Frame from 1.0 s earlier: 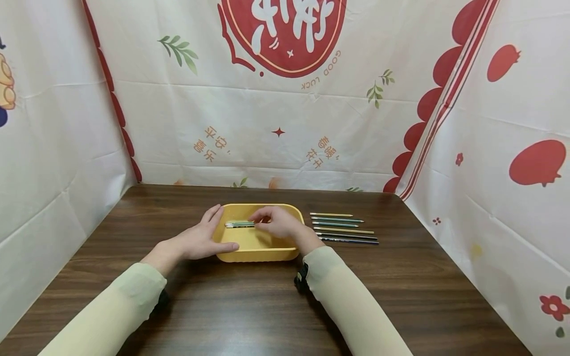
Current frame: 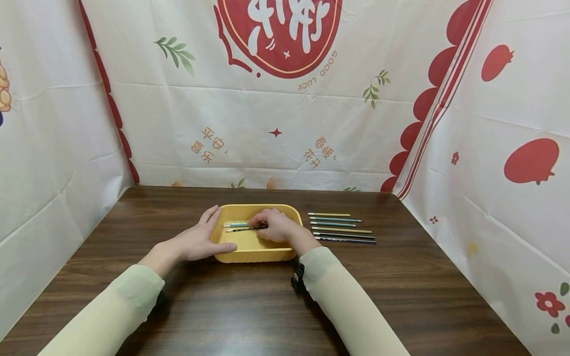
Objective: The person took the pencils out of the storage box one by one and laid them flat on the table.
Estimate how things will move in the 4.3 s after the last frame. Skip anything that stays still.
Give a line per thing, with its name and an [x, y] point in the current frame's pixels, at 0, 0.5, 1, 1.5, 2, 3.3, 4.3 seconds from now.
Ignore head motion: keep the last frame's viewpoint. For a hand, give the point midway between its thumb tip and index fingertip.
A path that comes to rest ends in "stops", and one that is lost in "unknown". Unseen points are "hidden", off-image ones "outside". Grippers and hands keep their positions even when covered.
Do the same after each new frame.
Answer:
black pencil: [254, 227] [253, 235] [253, 237] [254, 233] [256, 224] [317, 223] [339, 249]
right hand: [262, 230] [260, 235] [260, 236] [258, 234] [257, 227] [320, 225] [345, 248]

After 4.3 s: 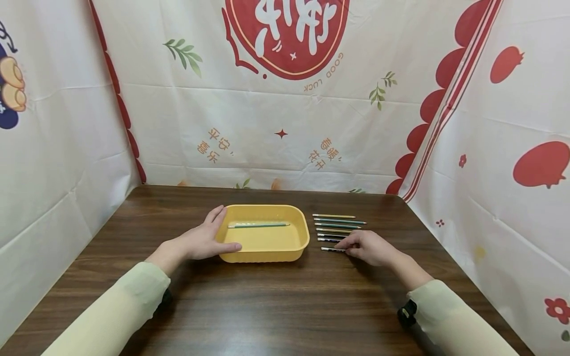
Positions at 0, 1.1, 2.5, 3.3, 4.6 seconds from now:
right hand: [350, 249] [348, 247] [311, 227] [278, 223] [260, 227]

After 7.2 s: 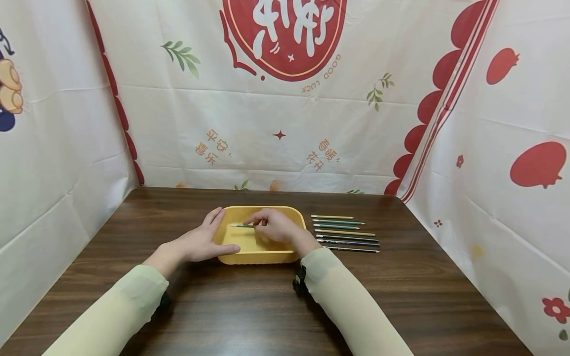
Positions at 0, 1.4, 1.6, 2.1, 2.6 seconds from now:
green pencil: [256, 225] [312, 229] [328, 233] [347, 247] [346, 256]
right hand: [259, 226] [316, 230] [332, 232] [351, 245] [351, 256]

